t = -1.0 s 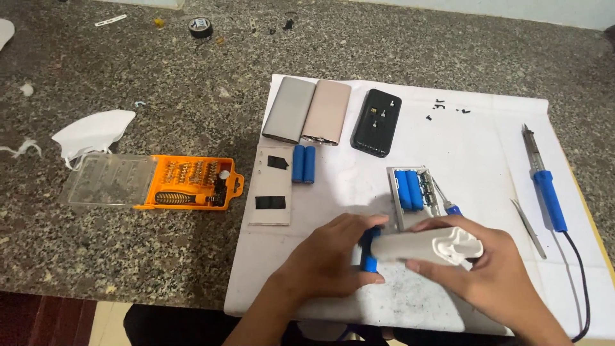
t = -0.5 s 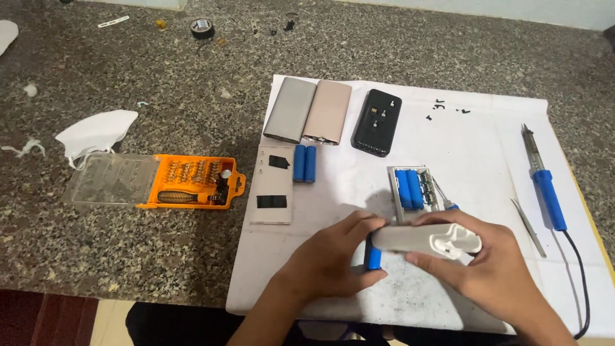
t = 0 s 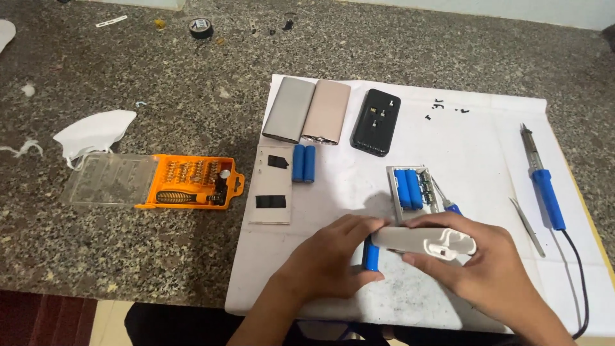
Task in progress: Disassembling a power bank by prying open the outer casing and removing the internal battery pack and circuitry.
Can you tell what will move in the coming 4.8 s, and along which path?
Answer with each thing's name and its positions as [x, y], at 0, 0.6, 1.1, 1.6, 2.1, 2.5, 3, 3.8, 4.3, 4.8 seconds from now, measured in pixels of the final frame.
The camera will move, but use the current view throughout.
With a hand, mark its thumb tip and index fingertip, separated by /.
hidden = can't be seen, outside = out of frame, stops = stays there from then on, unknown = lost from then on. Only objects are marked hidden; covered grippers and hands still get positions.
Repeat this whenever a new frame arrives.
white plastic power bank casing: [424, 241] [422, 247] [422, 260] [417, 261] [420, 259] [425, 261] [420, 253] [410, 269] [418, 256] [482, 240]
right hand: [405, 263]/[407, 232] [405, 270]/[408, 241] [403, 282]/[405, 250] [401, 285]/[401, 250] [402, 282]/[404, 253] [408, 278]/[409, 245] [400, 272]/[401, 240] [394, 285]/[390, 254] [398, 281]/[395, 250] [473, 255]/[509, 266]

